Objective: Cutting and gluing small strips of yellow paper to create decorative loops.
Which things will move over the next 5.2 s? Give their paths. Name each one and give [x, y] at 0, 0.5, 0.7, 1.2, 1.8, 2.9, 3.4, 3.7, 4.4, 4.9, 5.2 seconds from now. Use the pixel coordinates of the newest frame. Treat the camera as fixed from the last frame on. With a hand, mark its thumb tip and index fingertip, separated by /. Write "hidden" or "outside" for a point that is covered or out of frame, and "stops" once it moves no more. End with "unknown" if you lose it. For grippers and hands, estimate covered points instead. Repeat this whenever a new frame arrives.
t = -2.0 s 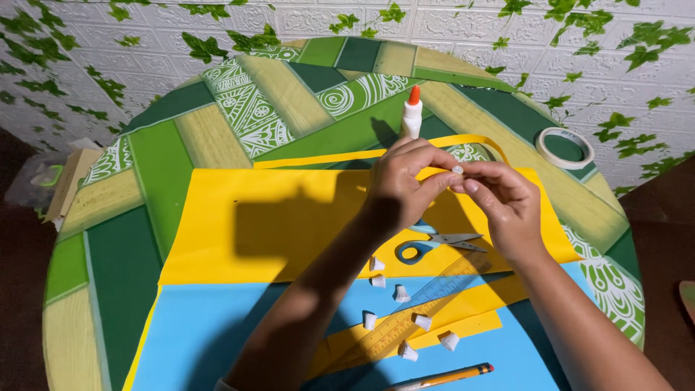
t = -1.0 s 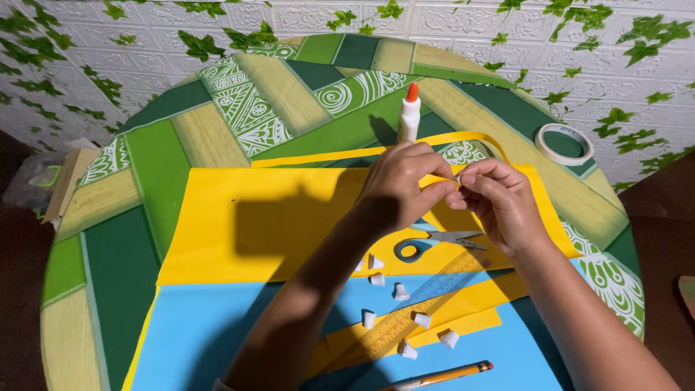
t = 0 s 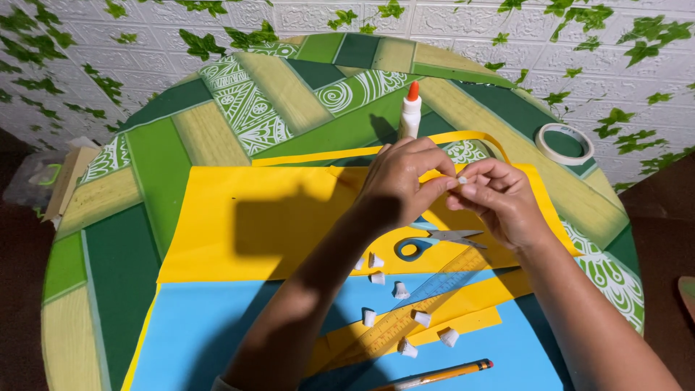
left hand: [447, 181]/[455, 178] [447, 187]/[451, 188] [447, 187]/[448, 189] [450, 189]/[447, 190] [450, 188]/[449, 186] [451, 188]/[457, 165] [456, 189]/[456, 158] [458, 188]/[454, 158] [462, 187]/[453, 181] [460, 187]/[449, 183] [455, 191]/[445, 188]
right hand: [464, 189]/[463, 178] [453, 200]/[462, 185] [451, 196]/[463, 184] [452, 201]/[464, 187] [455, 200]/[464, 186] [458, 197]/[452, 175] [451, 206]/[455, 158] [451, 192]/[500, 130] [446, 188]/[460, 165] [455, 188]/[457, 173] [450, 191]/[454, 177]

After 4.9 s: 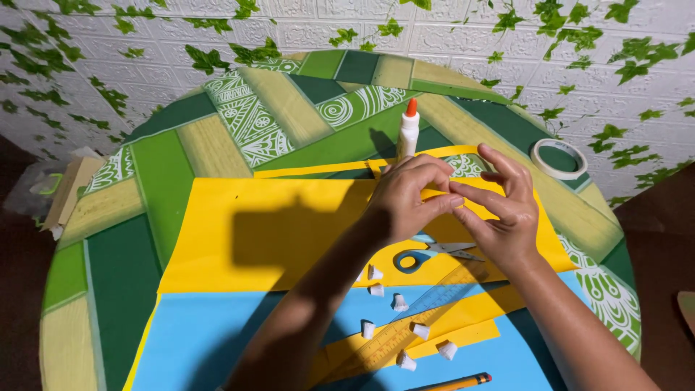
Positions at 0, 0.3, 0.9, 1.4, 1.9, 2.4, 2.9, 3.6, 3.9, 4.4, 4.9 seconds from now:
left hand: [457, 199]/[447, 194] [452, 202]/[443, 199] [448, 197]/[445, 200] [456, 200]/[457, 195] [461, 200]/[457, 196] [450, 195]/[444, 193] [443, 195]/[439, 197] [448, 191]/[446, 195] [455, 196]/[450, 194] [446, 201]/[440, 197] [444, 197]/[441, 200]
right hand: [452, 199]/[454, 185] [448, 202]/[451, 188] [447, 205]/[453, 191] [442, 207]/[463, 171] [450, 200]/[458, 186] [452, 196]/[455, 185] [449, 200]/[451, 185] [438, 205]/[454, 175] [446, 200]/[454, 186] [450, 198]/[456, 188] [446, 204]/[455, 190]

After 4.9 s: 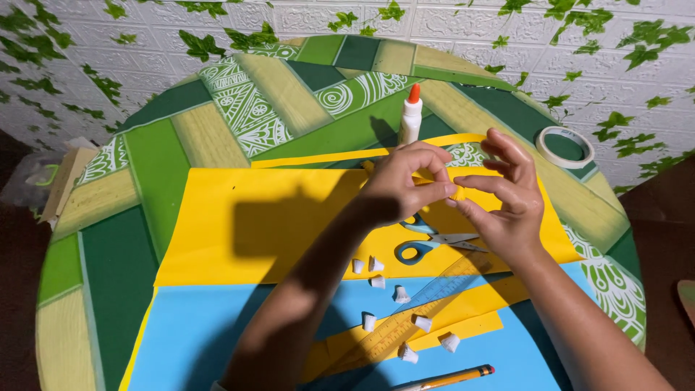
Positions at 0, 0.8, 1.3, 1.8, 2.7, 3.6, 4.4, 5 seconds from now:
small white paper roll with fringed yellow strip: [457, 193] [438, 178] [452, 180] [455, 185] [458, 190] [460, 189] [460, 191] [463, 186]
left hand: [448, 187]/[444, 191] [444, 164]/[435, 174] [464, 181]/[458, 185] [454, 176]/[451, 182] [456, 180]/[463, 185] [458, 186]/[453, 181] [451, 183]/[450, 188] [465, 194]/[463, 183]
right hand: [450, 195]/[459, 181] [469, 177]/[470, 185] [446, 194]/[478, 145] [455, 189]/[496, 137] [446, 195]/[512, 132] [451, 189]/[461, 173] [447, 195]/[461, 175] [448, 197]/[465, 168]

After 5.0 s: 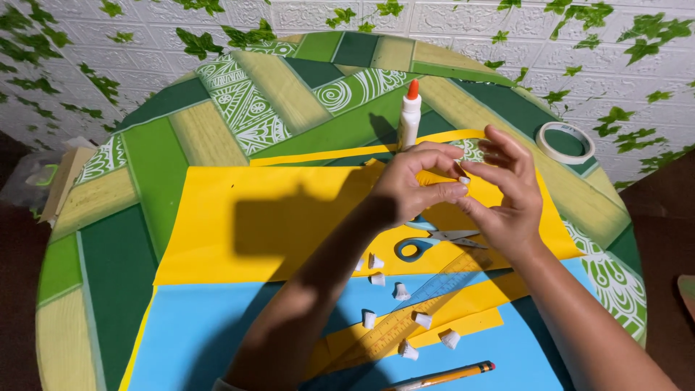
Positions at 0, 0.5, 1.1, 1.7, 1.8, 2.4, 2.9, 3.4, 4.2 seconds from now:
left hand: [464, 190]/[463, 178] [455, 185]/[451, 178] [451, 182]/[451, 181] [458, 187]/[456, 178] [460, 186]/[457, 178] [444, 181]/[443, 183] [461, 179]/[470, 181] [458, 185]/[453, 181] [447, 186]/[445, 185]
right hand: [447, 193]/[465, 163] [453, 187]/[459, 170] [450, 193]/[459, 172] [449, 191]/[462, 166] [449, 189]/[457, 171] [450, 190]/[457, 175] [449, 196]/[462, 168] [449, 191]/[456, 172] [450, 192]/[455, 175]

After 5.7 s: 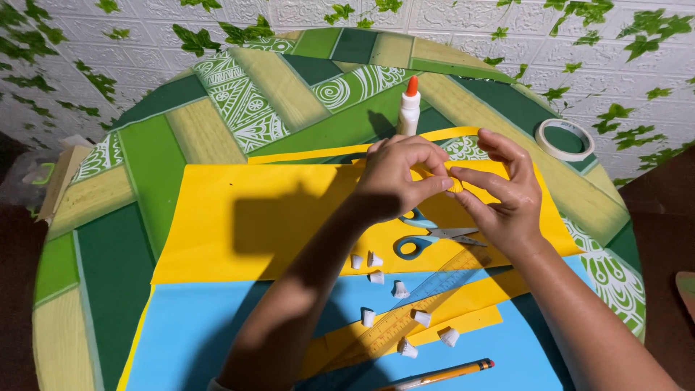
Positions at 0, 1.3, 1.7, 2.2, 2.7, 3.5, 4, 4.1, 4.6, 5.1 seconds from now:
left hand: [447, 181]/[442, 182] [455, 186]/[448, 178] [442, 187]/[437, 190] [454, 185]/[461, 188] [462, 186]/[456, 184] [443, 186]/[440, 188] [450, 186]/[453, 182] [451, 188]/[452, 182] [445, 190]/[440, 188] [440, 183]/[438, 185]
right hand: [451, 186]/[455, 173] [446, 190]/[451, 171] [447, 188]/[451, 167] [444, 197]/[453, 172] [446, 189]/[453, 169] [443, 193]/[448, 176] [437, 201]/[451, 163] [436, 198]/[447, 168] [447, 189]/[448, 170] [443, 193]/[448, 174]

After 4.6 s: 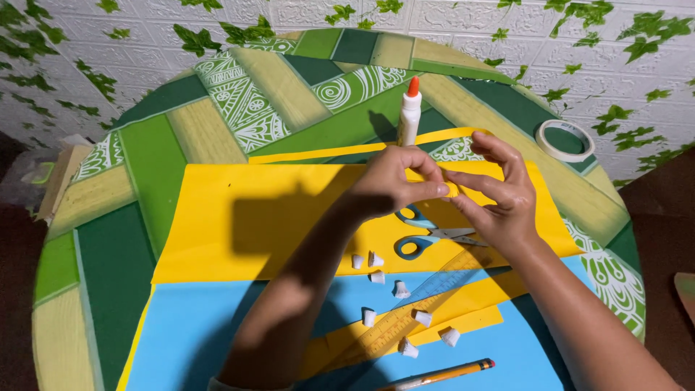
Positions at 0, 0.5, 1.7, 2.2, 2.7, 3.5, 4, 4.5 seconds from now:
small white paper roll with fringed yellow strip: [450, 189] [449, 189] [451, 187] [456, 193] [455, 186] [452, 188] [459, 187] [444, 176]
left hand: [446, 191]/[441, 188] [441, 183]/[439, 185] [441, 184]/[439, 185] [453, 185]/[460, 189] [457, 185]/[453, 182] [445, 183]/[443, 186] [465, 180]/[469, 183] [447, 163]/[446, 167]
right hand: [448, 189]/[449, 170] [444, 193]/[449, 174] [448, 189]/[452, 172] [444, 198]/[454, 175] [449, 189]/[452, 171] [449, 189]/[453, 170] [448, 199]/[459, 167] [447, 190]/[462, 149]

